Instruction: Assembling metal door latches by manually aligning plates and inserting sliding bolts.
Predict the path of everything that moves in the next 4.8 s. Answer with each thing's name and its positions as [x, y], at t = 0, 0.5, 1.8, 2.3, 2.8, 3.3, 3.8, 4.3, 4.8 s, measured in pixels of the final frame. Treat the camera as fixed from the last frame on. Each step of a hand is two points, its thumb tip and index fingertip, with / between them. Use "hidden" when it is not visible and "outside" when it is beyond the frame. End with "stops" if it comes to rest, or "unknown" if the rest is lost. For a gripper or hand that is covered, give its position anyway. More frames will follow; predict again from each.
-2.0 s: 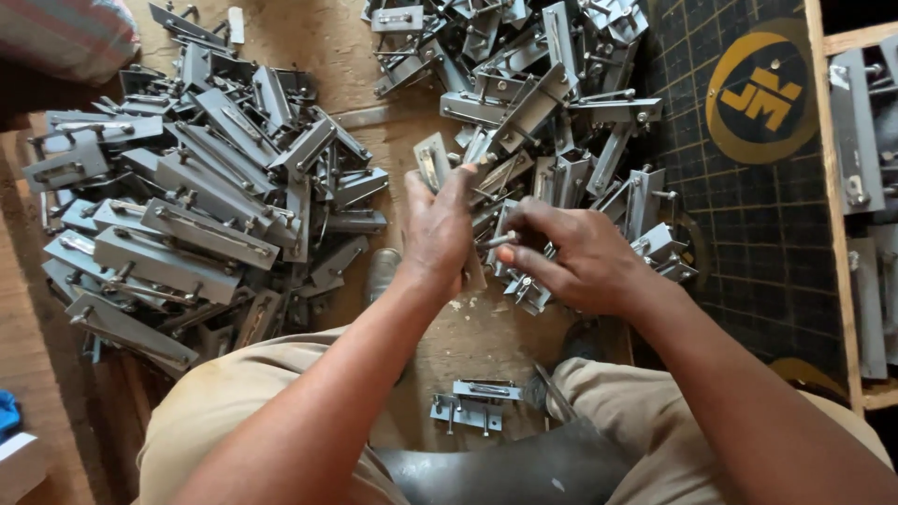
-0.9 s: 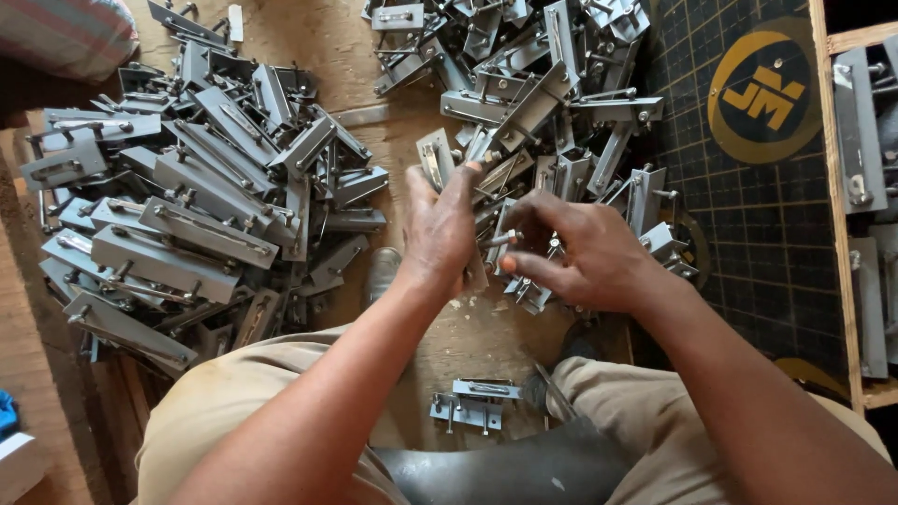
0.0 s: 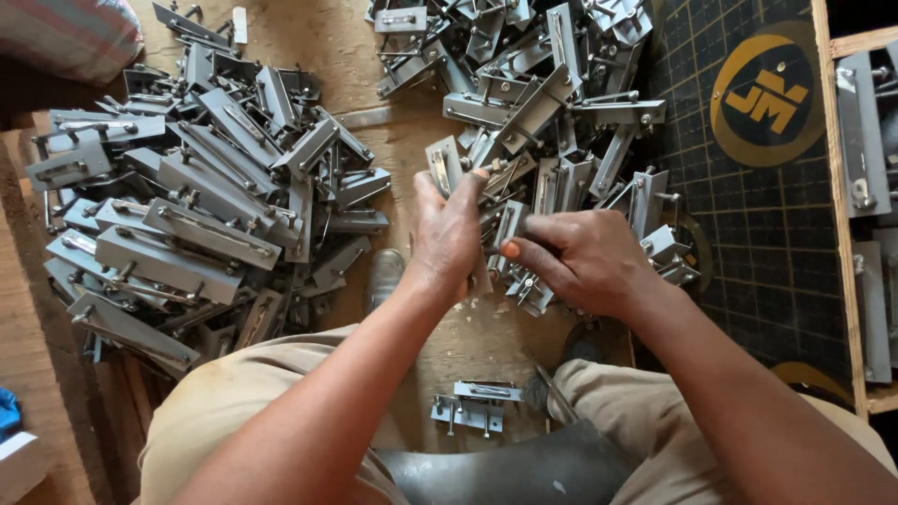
grey metal latch with bolts: [457, 210] [456, 213] [509, 209] [520, 218] [528, 189] [279, 145] [51, 181] [60, 180] [60, 180]
left hand: [495, 165]/[470, 186] [494, 166]/[467, 185] [543, 213]/[517, 204] [498, 181]/[514, 164] [437, 141]/[477, 163] [67, 242]/[54, 219] [136, 266]/[48, 264] [174, 264]/[71, 259] [326, 199]/[295, 189]
right hand: [508, 238]/[535, 254] [503, 250]/[529, 251] [578, 158]/[540, 228] [569, 175]/[510, 194] [578, 214]/[545, 207] [214, 191]/[233, 118] outside [236, 243]/[228, 208] [556, 262]/[578, 264]

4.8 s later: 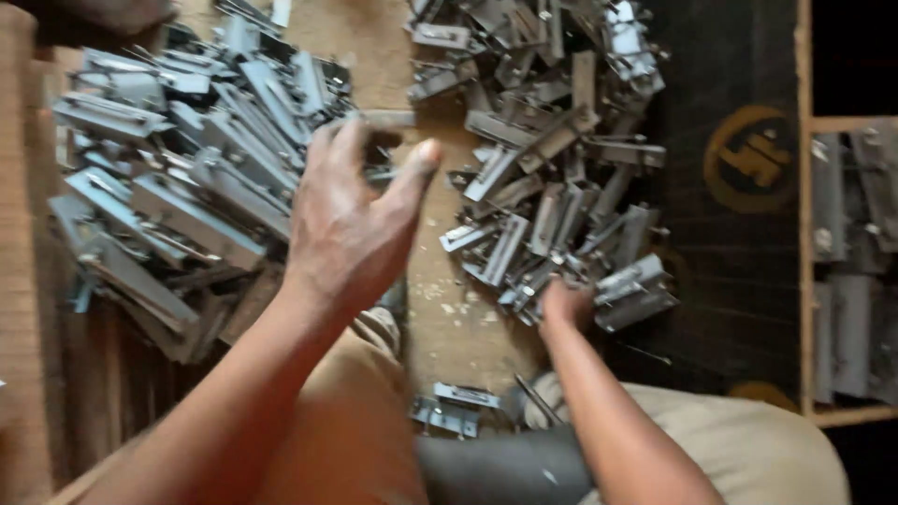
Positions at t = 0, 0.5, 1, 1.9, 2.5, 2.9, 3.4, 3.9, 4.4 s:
grey metal latch with bolts: hidden hidden [564, 245] [556, 203] [546, 212] [558, 211] [557, 211] [540, 198] [555, 200]
left hand: [450, 156]/[411, 147] [572, 172]/[534, 183] [564, 152]/[540, 170] [605, 182]/[549, 187] [554, 178]/[560, 188] [571, 191]/[562, 190] [580, 205]/[570, 185] [545, 218]/[527, 179] [580, 196]/[552, 158]
right hand: [555, 275]/[572, 280] [534, 271]/[557, 274] [569, 241]/[568, 247] [561, 228]/[563, 204] [617, 204]/[603, 185] [591, 220]/[587, 210] [618, 197]/[614, 184] [596, 210]/[605, 188] [611, 200]/[624, 188]

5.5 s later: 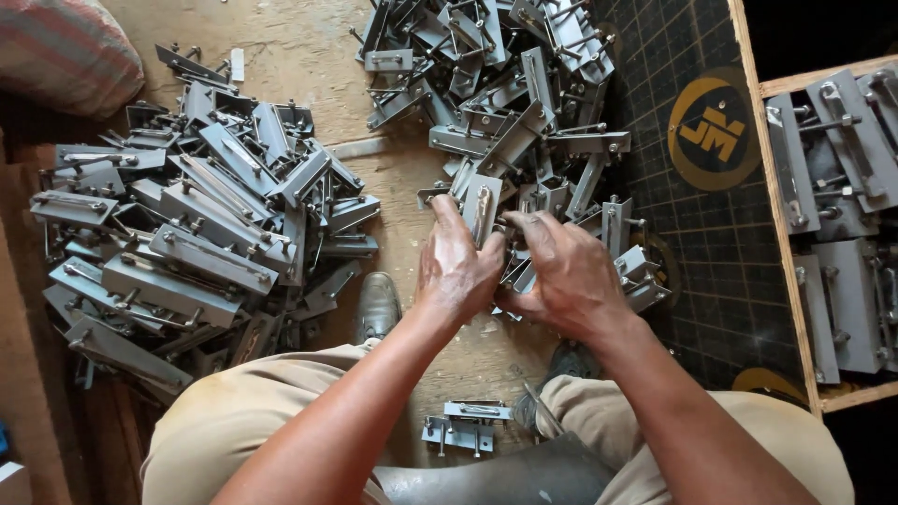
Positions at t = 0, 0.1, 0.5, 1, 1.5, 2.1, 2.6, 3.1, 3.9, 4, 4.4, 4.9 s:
grey metal latch with bolts: [477, 231] [477, 232] [475, 227] [477, 227] [482, 229] [486, 229] [489, 228] [460, 225] [449, 231] stops
left hand: [499, 241]/[456, 206] [503, 239]/[455, 205] [501, 228]/[462, 207] [500, 220]/[448, 192] [502, 219]/[456, 183] [506, 223]/[471, 208] [512, 242]/[467, 188] [485, 216]/[448, 203] [467, 211]/[440, 209] [467, 211]/[439, 211] [471, 206]/[438, 211] [478, 207]/[442, 213]
right hand: [498, 264]/[505, 210] [489, 297]/[507, 210] [519, 248]/[527, 191] [526, 221]/[530, 209] [534, 212]/[528, 235] [522, 226]/[527, 228] [552, 202]/[535, 243] [508, 249]/[508, 249] [497, 247]/[519, 279] [490, 270]/[498, 253] [494, 271]/[497, 257] [495, 251]/[520, 276]

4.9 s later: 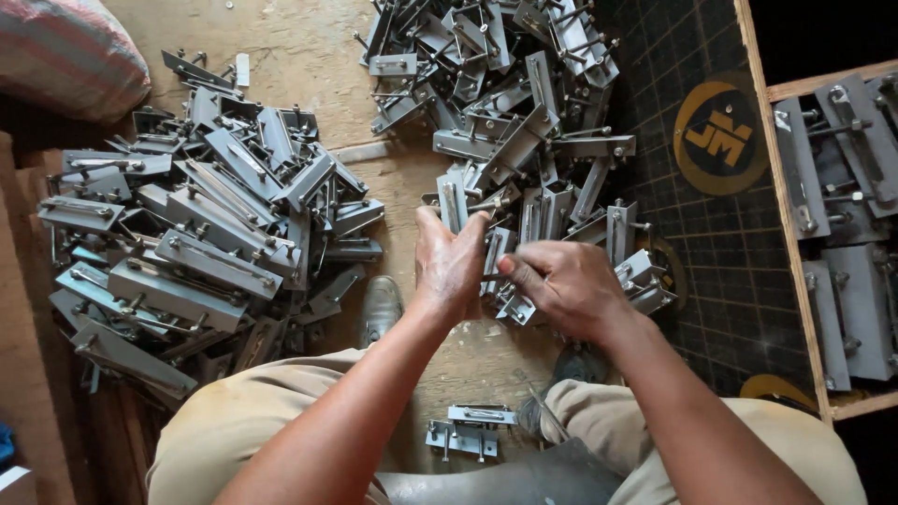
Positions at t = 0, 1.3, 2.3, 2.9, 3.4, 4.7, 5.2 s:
grey metal latch with bolts: [457, 238] [461, 237] [492, 262] [499, 261] stops
left hand: [486, 214]/[450, 219] [488, 215]/[465, 219] [505, 202]/[507, 249] [520, 207]/[521, 245] [511, 213]/[513, 244] [530, 210]/[527, 247] [522, 208]/[524, 246]
right hand: [503, 259]/[528, 283] [528, 238]/[517, 262] [525, 227]/[522, 243] [543, 212]/[525, 250] [539, 210]/[533, 266] [527, 213]/[515, 270] [534, 218]/[524, 231]

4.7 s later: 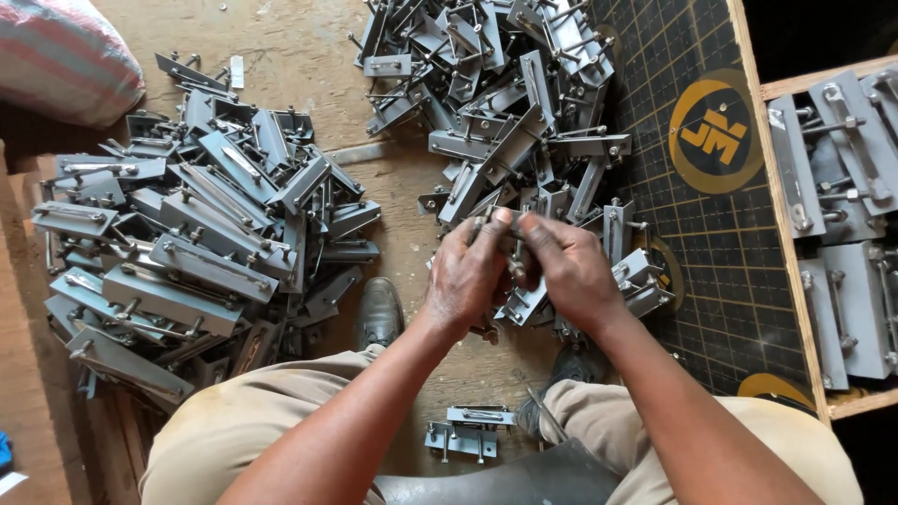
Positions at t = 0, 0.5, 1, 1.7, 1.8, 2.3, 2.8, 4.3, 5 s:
grey metal latch with bolts: [492, 264] [493, 261] [493, 260] [451, 236] [454, 236] [462, 236] [460, 232] [462, 221] [455, 237]
left hand: [520, 211]/[519, 247] [513, 209]/[516, 247] [515, 209]/[511, 245] [414, 175]/[438, 203] [422, 175]/[443, 200] [436, 179]/[459, 199] [428, 177]/[450, 198] [440, 174]/[468, 189] [440, 174]/[455, 195]
right hand: [518, 214]/[506, 271] [525, 219]/[516, 232] [543, 208]/[523, 270] [487, 280]/[487, 271] [486, 261]/[495, 289] [490, 253]/[513, 306] [492, 267]/[511, 284] [494, 288]/[496, 291] [483, 278]/[499, 301]

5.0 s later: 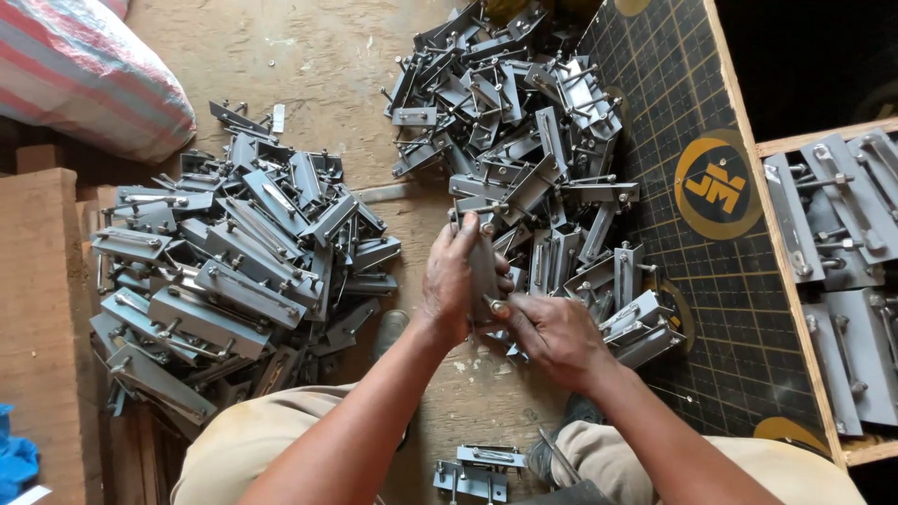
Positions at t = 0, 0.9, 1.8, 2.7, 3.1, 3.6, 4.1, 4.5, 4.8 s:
grey metal latch with bolts: [480, 269] [480, 269] [506, 278] [449, 110] [119, 238] [130, 249] stops
left hand: [469, 213]/[480, 232] [459, 212]/[473, 231] [469, 213]/[512, 234] [506, 284]/[500, 283] [562, 319]/[560, 300] [511, 280]/[493, 256] [471, 229]/[506, 266] [527, 228]/[515, 210] [481, 218]/[493, 199]
right hand: [504, 308]/[517, 331] [503, 305]/[517, 319] [521, 257]/[497, 280] [364, 151]/[362, 151] [27, 255]/[27, 240] [122, 329]/[100, 287] [466, 278]/[460, 261] [554, 227]/[560, 223] [547, 205]/[558, 207]

